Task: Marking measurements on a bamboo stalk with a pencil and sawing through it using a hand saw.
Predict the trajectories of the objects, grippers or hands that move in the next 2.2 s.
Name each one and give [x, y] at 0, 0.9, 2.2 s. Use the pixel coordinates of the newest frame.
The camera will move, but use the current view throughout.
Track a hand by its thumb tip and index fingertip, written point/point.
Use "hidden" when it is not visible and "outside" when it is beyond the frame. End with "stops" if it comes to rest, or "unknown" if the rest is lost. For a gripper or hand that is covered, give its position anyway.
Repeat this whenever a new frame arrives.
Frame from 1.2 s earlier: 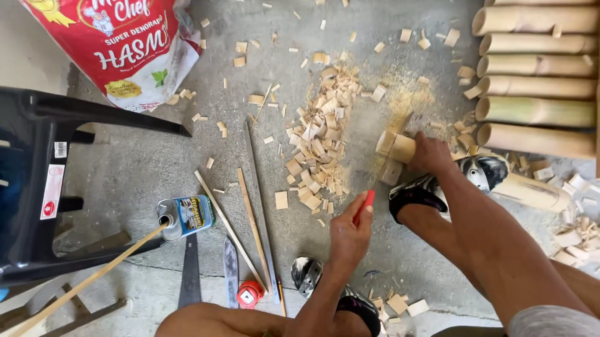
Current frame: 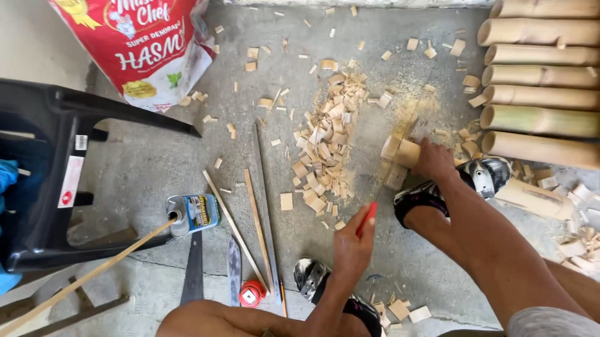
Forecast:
left hand: [370, 227]/[366, 213] [373, 221]/[367, 207] [362, 237]/[358, 223]

